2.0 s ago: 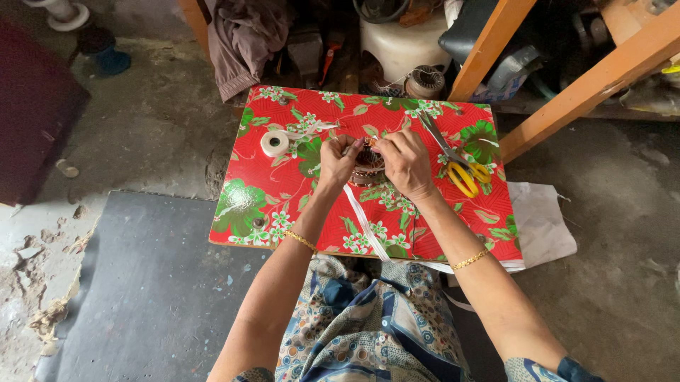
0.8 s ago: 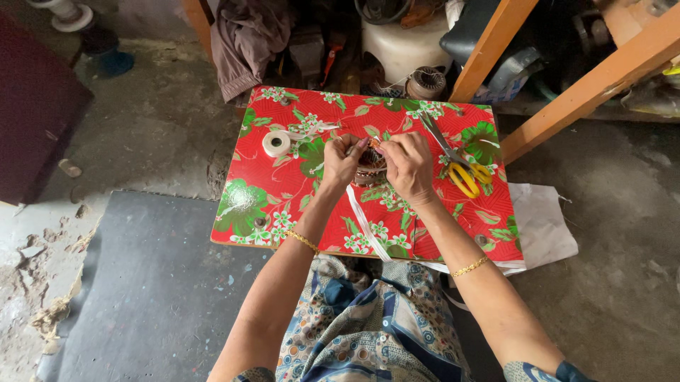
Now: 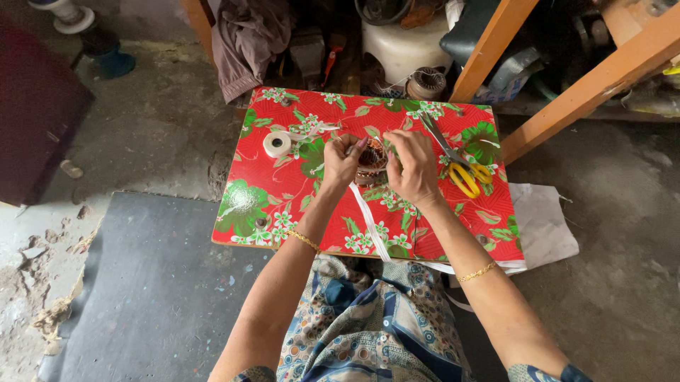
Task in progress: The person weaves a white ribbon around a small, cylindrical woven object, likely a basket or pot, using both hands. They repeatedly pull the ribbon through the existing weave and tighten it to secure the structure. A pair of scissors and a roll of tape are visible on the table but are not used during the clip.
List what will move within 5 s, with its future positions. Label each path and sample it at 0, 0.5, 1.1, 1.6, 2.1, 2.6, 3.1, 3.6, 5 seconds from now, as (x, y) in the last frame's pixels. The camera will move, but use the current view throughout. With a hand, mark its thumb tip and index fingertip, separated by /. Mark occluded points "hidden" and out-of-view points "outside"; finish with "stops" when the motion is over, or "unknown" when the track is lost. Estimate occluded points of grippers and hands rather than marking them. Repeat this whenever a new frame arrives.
right hand: (389, 149)/(388, 134) (383, 150)/(386, 146) (394, 139)/(391, 154) (381, 150)/(388, 146) (386, 142)/(389, 154) (396, 137)/(396, 139) (383, 149)/(386, 146) (386, 144)/(389, 156) (385, 149)/(389, 153)

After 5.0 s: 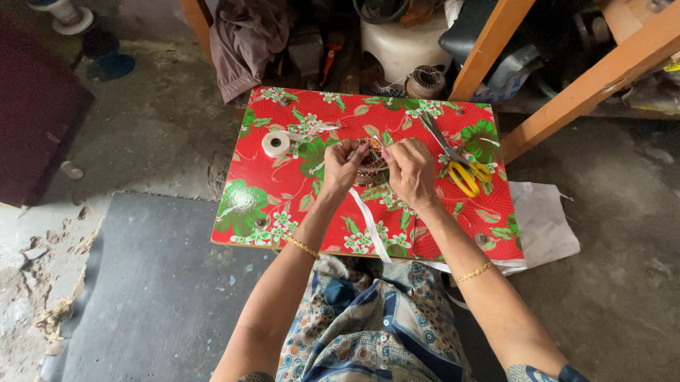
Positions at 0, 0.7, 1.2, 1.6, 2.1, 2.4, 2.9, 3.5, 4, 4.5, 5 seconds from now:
left hand: (367, 145)/(366, 154) (366, 142)/(362, 153) (368, 148)/(366, 153) (357, 148)/(354, 154) (351, 148)/(350, 157) (351, 156)/(350, 162) (376, 158)/(377, 151) (365, 157)/(368, 161) (363, 146)/(364, 151) (345, 142)/(341, 150) (375, 195)/(337, 133)
right hand: (384, 149)/(389, 153) (372, 156)/(377, 147) (376, 150)/(381, 155) (384, 154)/(388, 166) (376, 163)/(377, 146) (379, 149)/(379, 151) (384, 147)/(379, 145) (384, 148)/(386, 145) (372, 164)/(369, 164) (388, 178)/(390, 184) (388, 179)/(388, 187)

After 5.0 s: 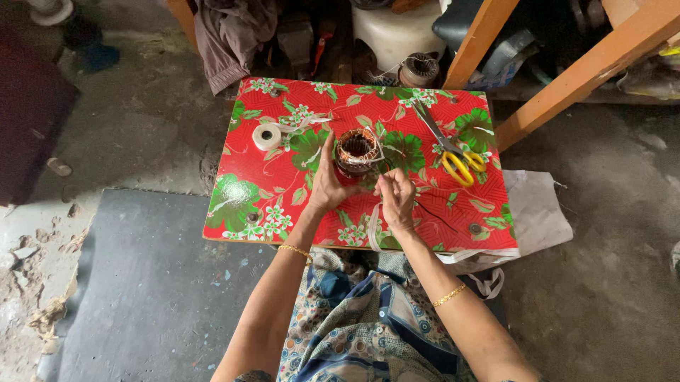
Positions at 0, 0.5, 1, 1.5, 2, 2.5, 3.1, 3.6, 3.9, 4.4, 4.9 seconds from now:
left hand: (369, 193)/(329, 131) (369, 170)/(335, 122) (373, 167)/(334, 123) (368, 164)/(335, 123) (366, 164)/(330, 121) (350, 139)/(346, 134) (364, 144)/(348, 136) (366, 144)/(348, 140) (365, 147)/(348, 144) (364, 138)/(358, 133) (368, 138)/(359, 135)
right hand: (382, 176)/(382, 185) (378, 157)/(376, 164) (376, 167)/(379, 170) (371, 176)/(376, 175) (366, 167)/(372, 172) (366, 165)/(373, 168) (358, 167)/(369, 167) (356, 165)/(367, 167) (358, 165)/(369, 168) (353, 165)/(370, 166) (359, 164)/(370, 165)

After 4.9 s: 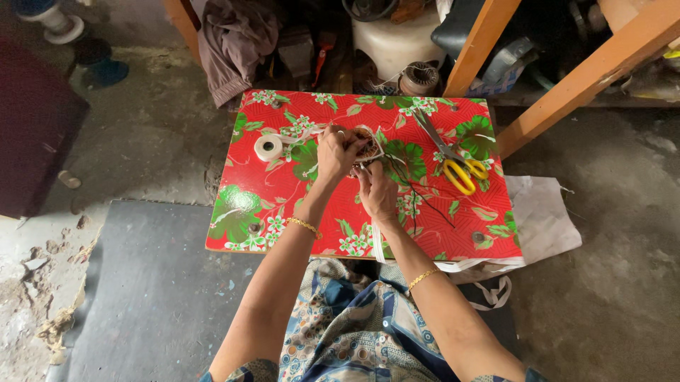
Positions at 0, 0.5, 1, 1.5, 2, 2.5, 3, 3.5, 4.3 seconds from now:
long white ribbon: (377, 239) (379, 241) (389, 235) (421, 268) (404, 237) (401, 235) (401, 224) (358, 215) (345, 211)
left hand: (365, 143)/(356, 140) (374, 152)/(350, 131) (380, 175)/(342, 122) (359, 176)/(363, 136) (337, 158)/(363, 116) (342, 160)/(338, 159) (367, 170)/(361, 167) (368, 160)/(363, 172) (352, 174)/(356, 169)
right hand: (356, 169)/(367, 170) (365, 169)/(369, 168) (412, 180)/(410, 188) (435, 163)/(430, 170) (400, 159)/(394, 165) (395, 157)/(393, 160) (394, 147)/(391, 152) (359, 185)/(359, 186) (395, 160)/(394, 157)

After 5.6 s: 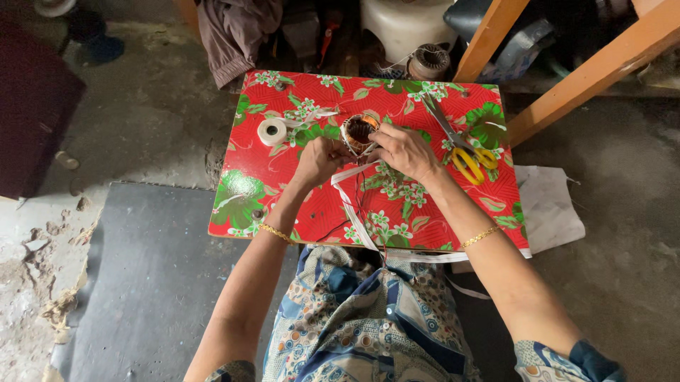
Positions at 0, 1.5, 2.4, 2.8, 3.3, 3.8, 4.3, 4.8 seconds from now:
long white ribbon: (345, 199) (350, 202) (352, 205) (353, 209) (355, 207) (357, 207) (359, 208) (358, 213)
left hand: (343, 160)/(350, 155) (348, 145)/(344, 142) (349, 150)/(349, 157) (356, 154)/(353, 156) (356, 150)/(359, 156) (360, 151)/(362, 155) (364, 152)/(361, 157) (357, 149)/(357, 159)
right hand: (375, 152)/(372, 138) (367, 158)/(372, 145) (368, 157)/(370, 145) (368, 154)/(372, 146) (367, 154)/(370, 140) (364, 154)/(372, 138) (364, 153)/(374, 137) (363, 163)/(371, 138)

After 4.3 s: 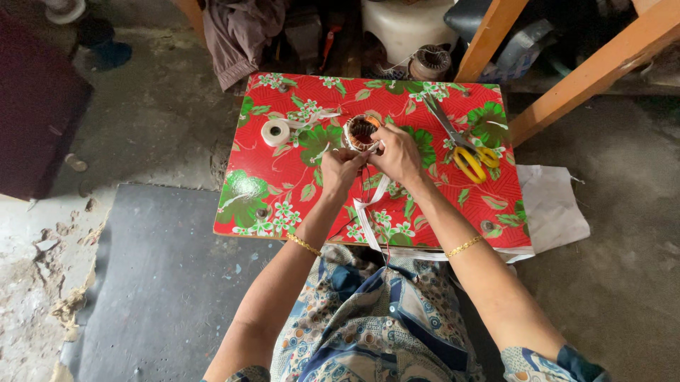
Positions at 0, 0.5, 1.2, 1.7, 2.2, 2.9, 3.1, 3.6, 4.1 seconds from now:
long white ribbon: (360, 208) (359, 213) (386, 207) (388, 207) (379, 207) (376, 208) stops
left hand: (365, 152)/(361, 157) (358, 149)/(358, 159) (364, 153)/(359, 158) (360, 153)/(356, 159) (356, 150)/(358, 159) (370, 163)/(362, 142) (359, 156)/(358, 150) (368, 154)/(356, 150) (368, 156)/(362, 146)

